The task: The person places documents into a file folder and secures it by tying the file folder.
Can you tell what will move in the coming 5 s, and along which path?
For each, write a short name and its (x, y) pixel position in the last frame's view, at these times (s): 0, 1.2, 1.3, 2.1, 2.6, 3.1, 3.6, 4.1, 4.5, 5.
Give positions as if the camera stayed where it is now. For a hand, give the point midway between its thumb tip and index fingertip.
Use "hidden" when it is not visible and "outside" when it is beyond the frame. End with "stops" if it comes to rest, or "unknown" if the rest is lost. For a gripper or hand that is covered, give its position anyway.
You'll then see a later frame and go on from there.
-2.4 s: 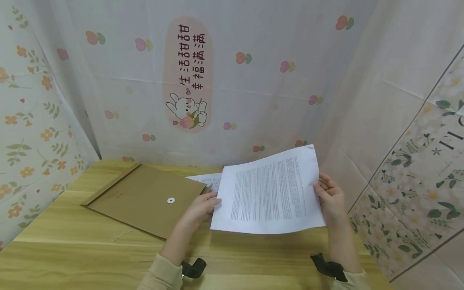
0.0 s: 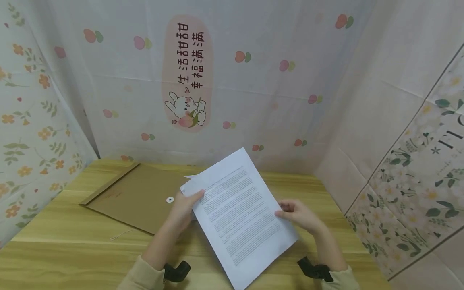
stapled white printed document: (239, 214) (236, 207) (240, 207) (240, 221) (237, 224) (231, 220) (231, 210) (215, 213) (201, 212) (194, 209)
left hand: (206, 187) (192, 201) (190, 206) (182, 218) (182, 218) (178, 219) (182, 223) stops
right hand: (276, 213) (283, 211) (285, 211) (283, 219) (279, 222) (273, 222) (271, 212) (253, 210) (233, 207) (214, 205)

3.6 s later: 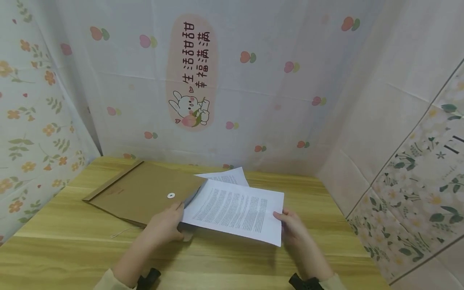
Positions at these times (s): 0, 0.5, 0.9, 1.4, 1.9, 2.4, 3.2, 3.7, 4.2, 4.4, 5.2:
stapled white printed document: (233, 210) (217, 213) (203, 212) (196, 208) (194, 207) (195, 198) hidden hidden hidden hidden hidden
left hand: (184, 222) (187, 224) (186, 224) (185, 224) (187, 226) (187, 226) (190, 229) (196, 219) (206, 208) (212, 213) (217, 213)
right hand: (273, 214) (255, 211) (235, 208) (216, 205) (203, 204) (198, 201) (209, 202) (237, 197) (257, 195) stops

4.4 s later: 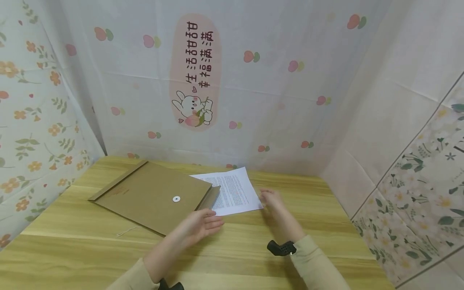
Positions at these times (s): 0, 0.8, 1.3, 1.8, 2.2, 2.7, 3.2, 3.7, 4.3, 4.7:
stapled white printed document: (226, 191) (226, 191) (227, 189) (227, 187) (232, 187) (249, 191) (266, 176) (272, 172) (248, 180) (244, 184)
left hand: (215, 213) (220, 213) (224, 215) (220, 208) (222, 210) (236, 210) (228, 187) (219, 182) (208, 186) (203, 186)
right hand: (264, 193) (262, 192) (258, 198) (259, 199) (262, 200) (273, 199) (291, 190) (299, 189) (295, 191) (289, 196)

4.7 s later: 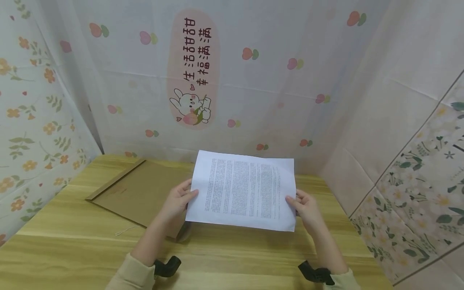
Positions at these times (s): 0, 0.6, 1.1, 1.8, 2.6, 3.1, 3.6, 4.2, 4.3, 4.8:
stapled white printed document: (243, 189) (238, 189) (228, 173) (235, 191) (216, 198) (213, 186) (225, 191) (237, 205) (238, 206) (241, 211)
left hand: (201, 186) (195, 185) (187, 180) (196, 186) (196, 187) (197, 184) (185, 183) (189, 202) (189, 203) (191, 210)
right hand: (288, 195) (286, 197) (279, 199) (266, 198) (253, 210) (252, 206) (273, 200) (285, 201) (283, 204) (284, 212)

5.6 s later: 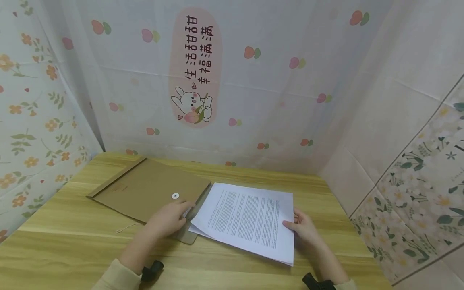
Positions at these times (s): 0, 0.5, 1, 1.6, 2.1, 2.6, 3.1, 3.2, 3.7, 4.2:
stapled white printed document: (244, 219) (240, 220) (234, 214) (226, 207) (212, 208) (204, 210) (203, 206) (203, 205) (200, 201) (202, 192)
right hand: (286, 216) (281, 218) (273, 212) (267, 209) (247, 208) (229, 204) (223, 209) (220, 208) (201, 206) (195, 203)

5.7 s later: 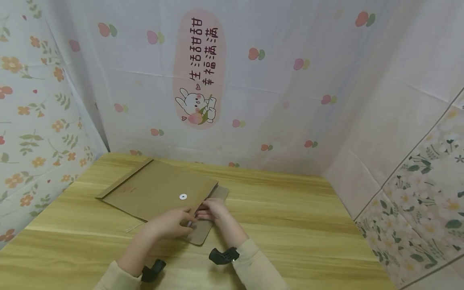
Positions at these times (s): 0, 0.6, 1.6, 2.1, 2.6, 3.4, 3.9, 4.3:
brown string-tie file folder: (160, 194) (160, 195) (160, 195) (167, 196) (177, 196) (201, 183) (226, 175) (233, 188)
left hand: (196, 229) (170, 200) (100, 189) (106, 193) unknown
right hand: (202, 203) (226, 196) (223, 206) (224, 207) (231, 204) (247, 188) (249, 189) (263, 191)

